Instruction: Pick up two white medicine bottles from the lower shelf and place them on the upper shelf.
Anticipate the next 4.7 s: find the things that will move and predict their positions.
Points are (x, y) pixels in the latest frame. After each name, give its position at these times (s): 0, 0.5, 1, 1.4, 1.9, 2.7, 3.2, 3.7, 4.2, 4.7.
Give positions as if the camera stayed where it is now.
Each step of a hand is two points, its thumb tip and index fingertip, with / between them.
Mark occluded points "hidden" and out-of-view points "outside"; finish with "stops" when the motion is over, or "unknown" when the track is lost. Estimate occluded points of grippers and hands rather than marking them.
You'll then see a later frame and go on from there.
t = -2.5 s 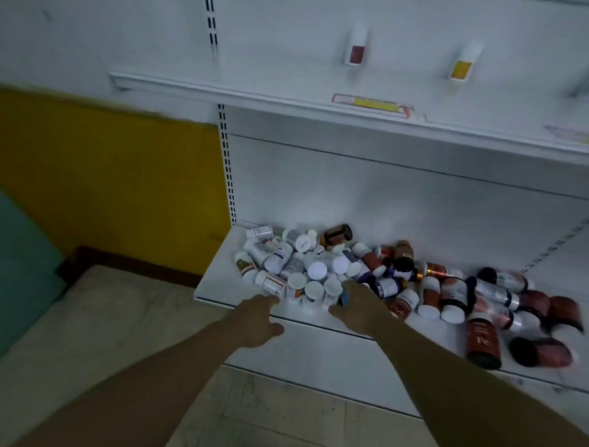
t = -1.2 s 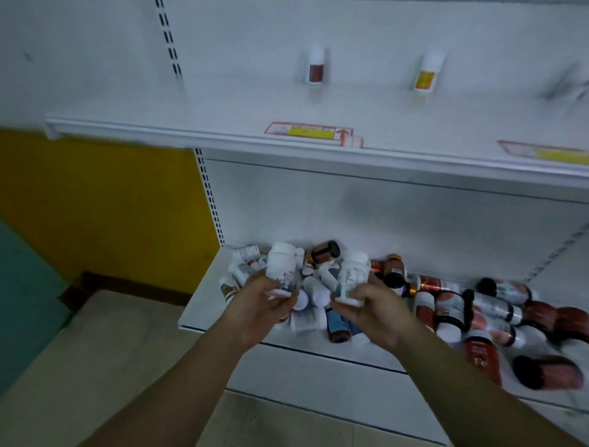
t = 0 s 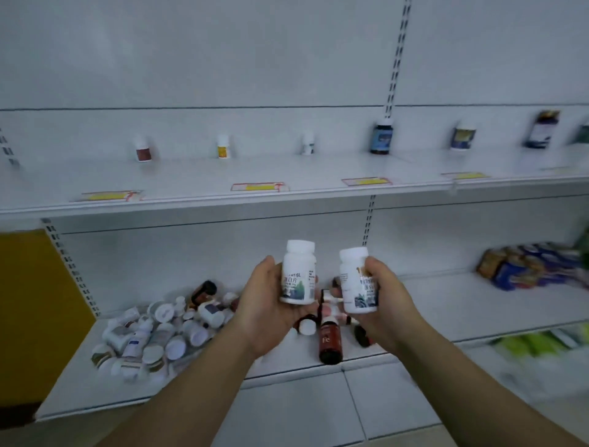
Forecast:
white medicine bottle with blue-green label: (298, 273) (510, 217) outside outside outside outside outside outside outside outside
white medicine bottle with blue-green label: (358, 280) (581, 232) outside outside outside outside outside outside outside outside
left hand: (274, 258)/(308, 263) (491, 223)/(514, 208) outside outside outside outside outside outside outside outside
right hand: (360, 260)/(344, 267) outside/(570, 210) outside outside outside outside outside outside outside outside

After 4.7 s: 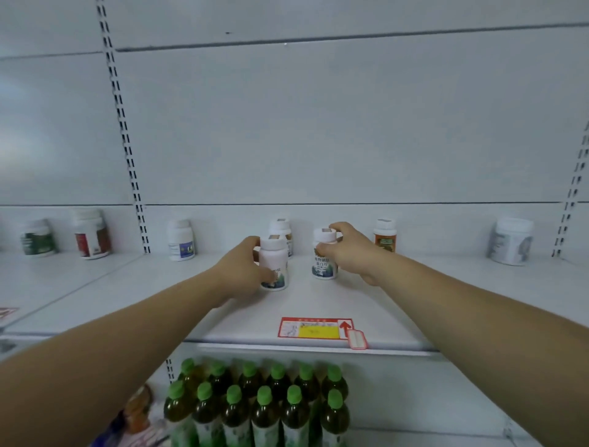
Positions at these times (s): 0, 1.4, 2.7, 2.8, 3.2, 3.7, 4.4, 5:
white medicine bottle with blue-green label: (273, 263) (282, 245) hidden hidden hidden hidden hidden hidden
white medicine bottle with blue-green label: (324, 253) (307, 238) hidden hidden hidden hidden hidden hidden
left hand: (274, 277)/(270, 247) (289, 258)/(285, 226) outside outside outside outside outside outside
right hand: (316, 246)/(326, 230) (305, 232)/(307, 215) outside outside outside outside outside outside

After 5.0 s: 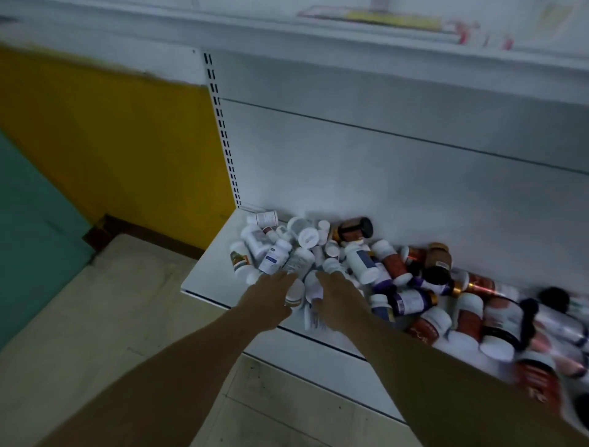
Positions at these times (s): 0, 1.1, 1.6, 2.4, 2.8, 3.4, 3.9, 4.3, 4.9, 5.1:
white medicine bottle with orange label: (294, 292) (292, 281) (326, 271) hidden hidden hidden hidden hidden hidden hidden
white medicine bottle with white and blue label: (315, 287) (327, 263) (398, 263) hidden hidden hidden hidden hidden hidden hidden
left hand: (294, 307)/(294, 269) (284, 278)/(272, 266) (316, 293)/(325, 272) unknown
right hand: (314, 294)/(318, 270) (350, 259)/(338, 240) (415, 267)/(391, 263) unknown

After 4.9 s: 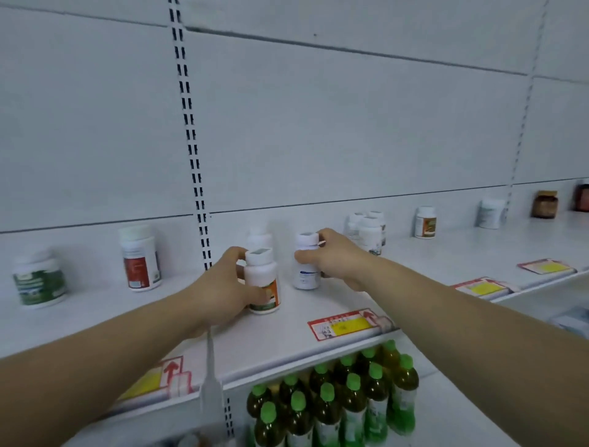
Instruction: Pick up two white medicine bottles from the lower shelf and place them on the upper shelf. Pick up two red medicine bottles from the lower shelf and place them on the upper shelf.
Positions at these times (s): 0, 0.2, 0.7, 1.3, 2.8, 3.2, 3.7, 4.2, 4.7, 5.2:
white medicine bottle with orange label: (261, 280) (265, 278) (272, 271) (397, 248) (433, 221) (423, 224) stops
white medicine bottle with white and blue label: (306, 261) (293, 250) (283, 243) stops
left hand: (271, 297)/(260, 259) (278, 290)/(266, 256) (290, 281)/(276, 253) (417, 260)/(396, 235) (447, 227)/(431, 200) (471, 246)/(439, 227) outside/(179, 431) unknown
right hand: (293, 253)/(304, 242) (288, 256)/(288, 244) (283, 248)/(289, 230) (416, 270)/(400, 238) (482, 246)/(460, 235) (465, 223)/(446, 210) (153, 388)/(132, 307) unknown

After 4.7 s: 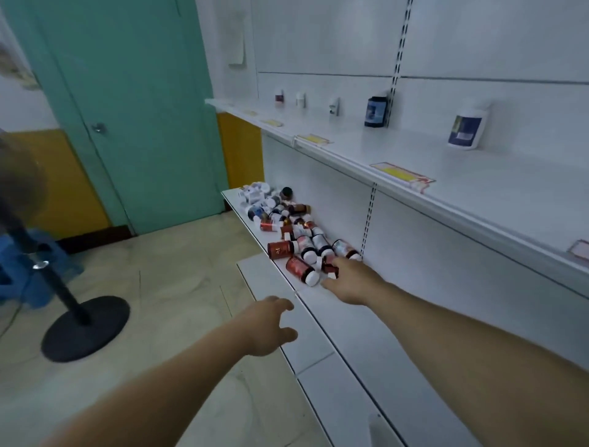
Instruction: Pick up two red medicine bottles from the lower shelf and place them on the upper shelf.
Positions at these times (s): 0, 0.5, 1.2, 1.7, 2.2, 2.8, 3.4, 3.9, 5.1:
red Fe bottle with white cap: (283, 249) (283, 249) (283, 246) (263, 208) (240, 176) hidden hidden hidden hidden
red Fe bottle with white cap: (302, 270) (302, 270) (299, 270) (280, 221) (261, 201) hidden hidden hidden hidden
left hand: (297, 329)/(292, 301) (259, 257)/(262, 247) (275, 254)/(277, 244) (251, 215)/(262, 210) (222, 185)/(251, 182) unknown
right hand: (319, 276)/(328, 256) (288, 258)/(300, 256) (296, 278)/(309, 261) (281, 215)/(296, 209) (272, 171)/(272, 183) unknown

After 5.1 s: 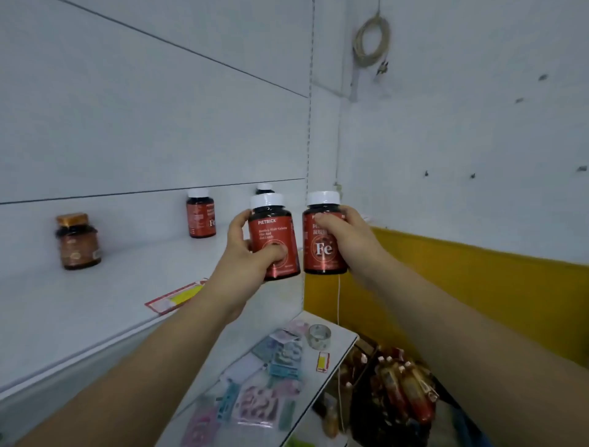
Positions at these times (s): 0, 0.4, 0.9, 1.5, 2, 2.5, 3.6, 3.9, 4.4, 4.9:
red Fe bottle with white cap: (273, 237) (252, 207) (256, 212) (260, 202) (251, 203) (255, 204) (232, 221) (232, 221) (253, 201) (270, 198)
red Fe bottle with white cap: (325, 233) (285, 206) (253, 211) (233, 207) (229, 207) (230, 202) (230, 202) (230, 202) (230, 202) (229, 208)
left hand: (283, 247)/(257, 208) (250, 223)/(226, 204) (241, 237)/(215, 212) (236, 228)/(213, 208) (230, 229)/(204, 209) (234, 227)/(210, 208) (25, 317)/outside (127, 269)/(73, 239) (176, 225)/(136, 221) (226, 227)/(199, 206)
right hand: (312, 217)/(321, 209) (274, 198)/(276, 191) (245, 209)/(245, 198) (227, 211)/(223, 197) (224, 211)/(220, 194) (262, 203)/(259, 182) (79, 201)/(64, 171) (145, 220)/(137, 194) (192, 229)/(186, 208) (244, 206)/(233, 184)

